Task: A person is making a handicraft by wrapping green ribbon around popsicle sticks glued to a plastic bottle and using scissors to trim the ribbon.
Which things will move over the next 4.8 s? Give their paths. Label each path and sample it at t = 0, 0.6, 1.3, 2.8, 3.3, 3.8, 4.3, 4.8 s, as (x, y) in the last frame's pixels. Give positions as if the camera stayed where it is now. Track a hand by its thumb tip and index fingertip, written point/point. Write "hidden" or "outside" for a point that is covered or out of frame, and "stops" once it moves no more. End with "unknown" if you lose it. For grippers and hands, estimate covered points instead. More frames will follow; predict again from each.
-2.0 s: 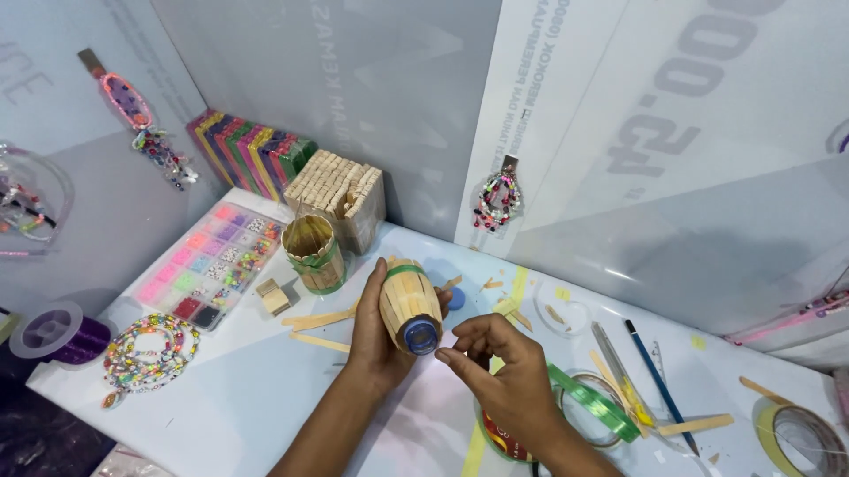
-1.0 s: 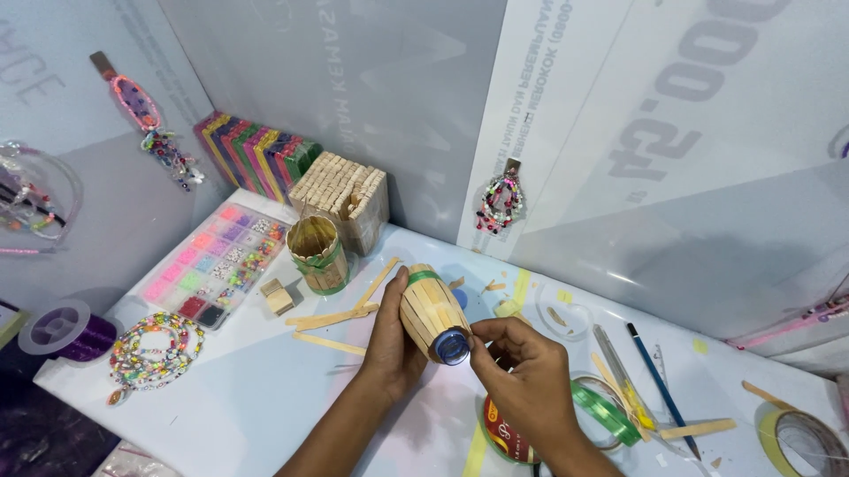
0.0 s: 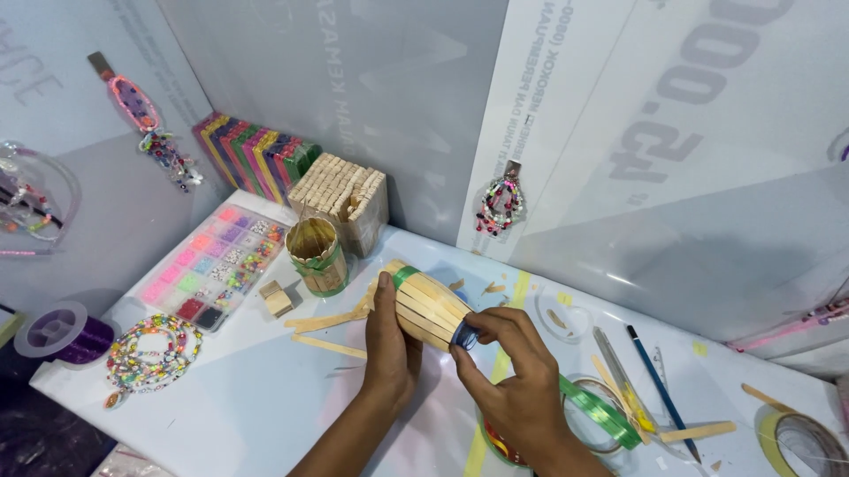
bottle covered in popsicle sticks: (427, 307) (432, 299) (456, 297) (461, 300) (449, 300) (466, 336) (479, 343) (475, 354)
left hand: (384, 274)/(412, 280) (410, 283)/(411, 271) (454, 318)/(424, 269) (474, 333)/(425, 260) (440, 303)/(412, 242) (467, 324)/(445, 260) (458, 307)/(462, 274) (460, 320)/(461, 333)
right hand: (456, 348)/(468, 316) (479, 331)/(482, 297) (520, 309)/(514, 292) (514, 318)/(511, 293) (465, 352)/(465, 307) (482, 335)/(482, 287) (485, 338)/(479, 306) (472, 354)/(464, 314)

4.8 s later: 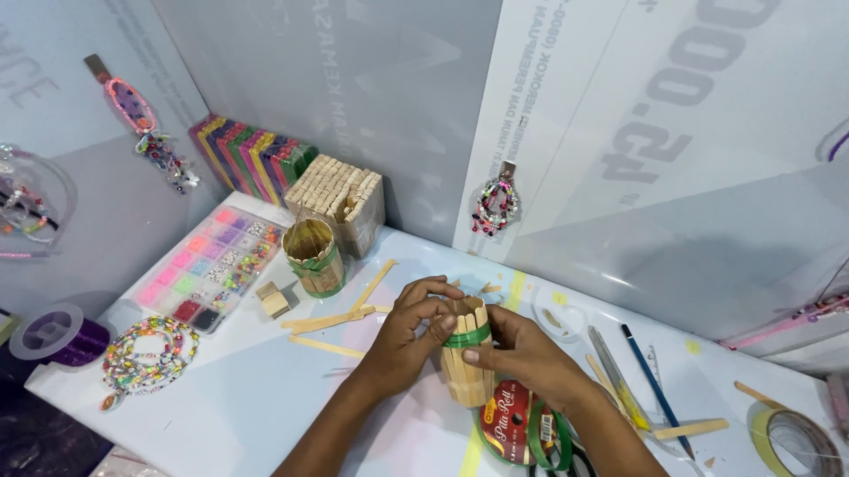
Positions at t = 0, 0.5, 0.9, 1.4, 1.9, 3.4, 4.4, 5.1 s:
bottle covered in popsicle sticks: (467, 351) (467, 322) (480, 295) (481, 256) (510, 259) stops
blue bottle cap: hidden hidden (448, 300) (448, 300) (448, 282) (455, 300) (449, 283) (454, 287)
left hand: (452, 318)/(453, 330) (442, 312)/(455, 277) (410, 284)/(431, 255) (430, 343)/(433, 337) (450, 316)/(463, 291) (446, 291)/(452, 284) (447, 295)/(437, 273) (456, 299)/(447, 274)
right hand: (464, 352)/(456, 312) (454, 347)/(471, 292) (466, 319)/(485, 277) (468, 258)/(479, 232) (504, 251)/(516, 231) (502, 268)/(526, 233) (512, 259)/(523, 244) (513, 266)/(535, 235)

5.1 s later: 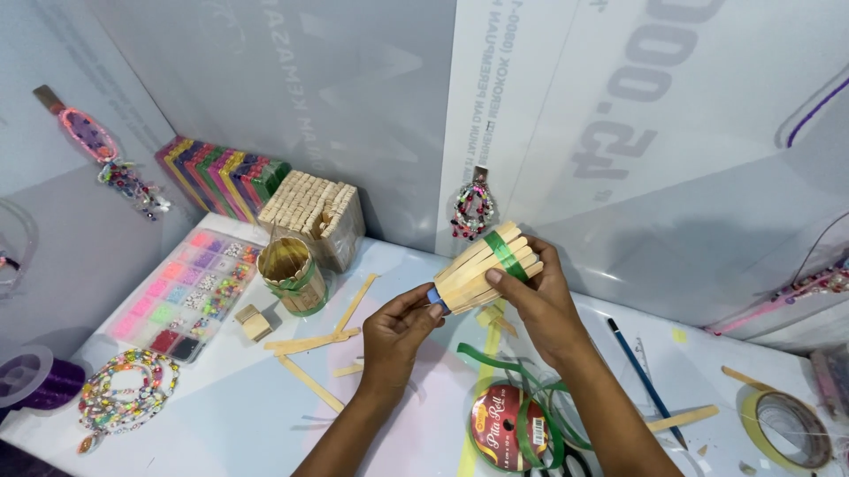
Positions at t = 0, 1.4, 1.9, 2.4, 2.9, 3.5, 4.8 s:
bottle covered in popsicle sticks: (486, 269) (448, 296) (447, 297) (431, 294) (428, 294) (424, 293) (410, 294)
left hand: (440, 310)/(430, 285) (433, 321)/(419, 263) (448, 336)/(429, 267) (436, 326)/(414, 260) (438, 329)/(413, 258) (434, 325)/(411, 259) (428, 324)/(391, 250)
right hand: (493, 273)/(515, 239) (435, 339)/(465, 250) (441, 340)/(463, 257) (429, 335)/(448, 259) (429, 335)/(452, 256) (426, 331)/(445, 261) (424, 332)/(440, 267)

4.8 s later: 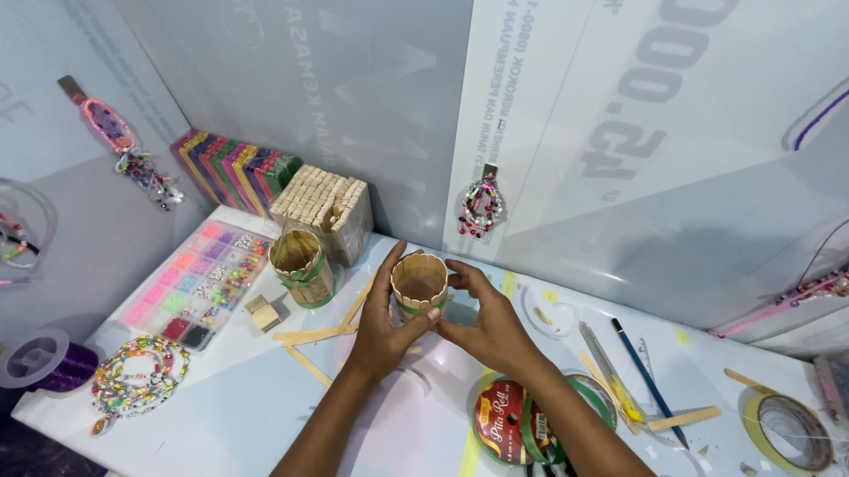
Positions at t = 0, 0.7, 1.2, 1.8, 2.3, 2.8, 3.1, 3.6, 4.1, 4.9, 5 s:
bottle covered in popsicle sticks: (419, 288) (398, 287) (398, 293) (400, 297) (408, 302) (415, 301) (405, 298) (420, 315) (409, 251) (427, 256) (418, 252)
blue bottle cap: hidden hidden (423, 339) (421, 345) (419, 353) (433, 352) (426, 346) (435, 364) (440, 310) (447, 234) (429, 229)
left hand: (437, 316)/(402, 244) (410, 281)/(370, 240) (385, 269)/(373, 247) (388, 271)/(379, 247) (408, 282)/(390, 245) (430, 288)/(390, 244) (407, 270)/(378, 243) (421, 282)/(402, 259) (428, 253)/(373, 206) (387, 264)/(410, 286) (388, 288)/(398, 299)
right hand: (432, 325)/(449, 262) (444, 322)/(459, 261) (453, 303)/(464, 260) (452, 300)/(459, 266) (450, 303)/(452, 274) (463, 301)/(459, 274) (507, 367)/(507, 345) (556, 378)/(554, 388) (521, 342)/(519, 348) (406, 287)/(432, 248) (403, 280)/(425, 248)

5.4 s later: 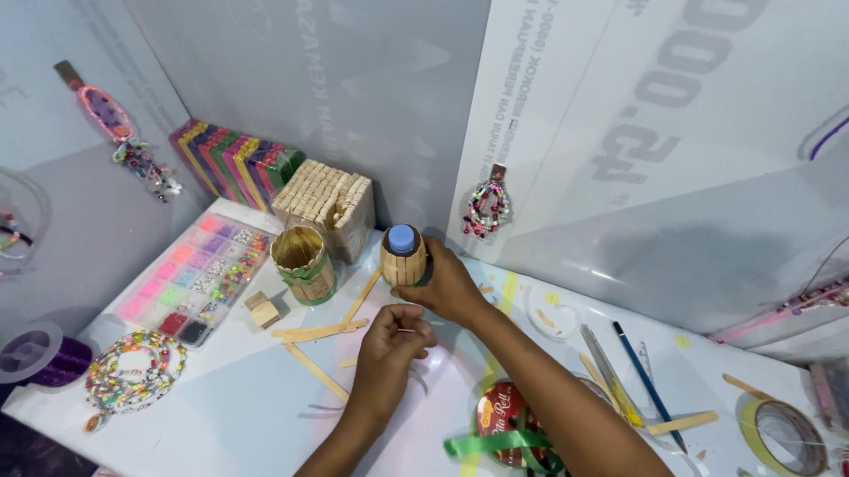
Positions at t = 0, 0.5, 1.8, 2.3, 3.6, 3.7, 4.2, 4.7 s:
green ribbon roll with red label: (509, 423) (509, 423) (509, 423) (509, 423) (696, 357) (698, 362) (703, 375) (716, 383)
yellow tape scrap: (496, 315) (496, 315) (525, 326) hidden hidden hidden hidden hidden
left hand: (423, 335)/(421, 315) (446, 338)/(447, 318) (511, 333)/(514, 309) (435, 332)/(445, 326) (424, 355)/(431, 344) (418, 355)/(431, 342) (467, 355)/(461, 339) (507, 346)/(518, 335)
right hand: (395, 292)/(413, 245) (519, 293)/(515, 294) (541, 342)/(545, 342) (575, 322)/(575, 331) (654, 359)/(724, 341) (660, 362)/(730, 348) (709, 361)/(732, 337) (626, 406)/(607, 390)

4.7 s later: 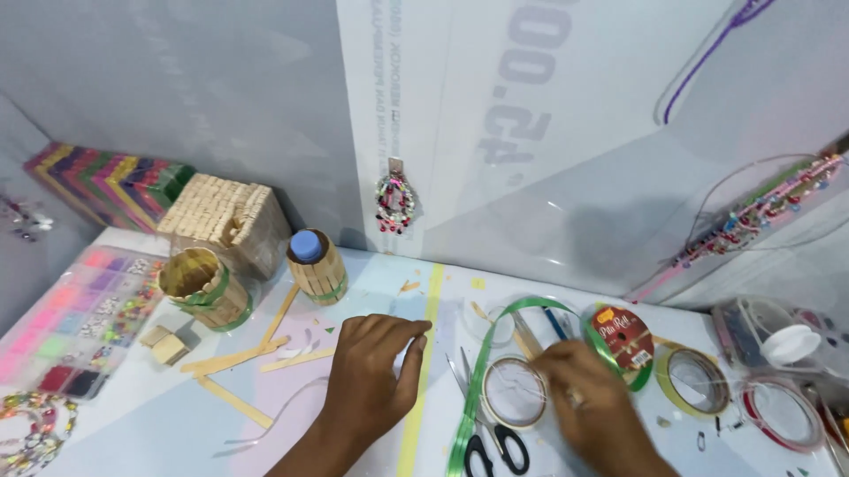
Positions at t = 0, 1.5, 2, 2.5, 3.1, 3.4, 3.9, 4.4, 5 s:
green ribbon roll with red label: (620, 344) (514, 284) (459, 271) (443, 252) (465, 280) (465, 286) (464, 292) (474, 300) (479, 300)
left hand: (419, 342)/(428, 328) (487, 261)/(499, 220) (475, 274)/(475, 243) (466, 265)/(435, 209) (475, 296)/(479, 242) (445, 287)/(470, 262) (459, 301)/(462, 282) (464, 306)/(493, 284) (470, 317)/(484, 227)
right hand: (545, 380)/(526, 368) (514, 329)/(523, 221) (468, 315)/(481, 219) (471, 284)/(450, 289) (475, 317)/(473, 334) (489, 311)/(481, 319) (504, 295)/(505, 319) (513, 303)/(510, 323) (504, 300)/(488, 310)

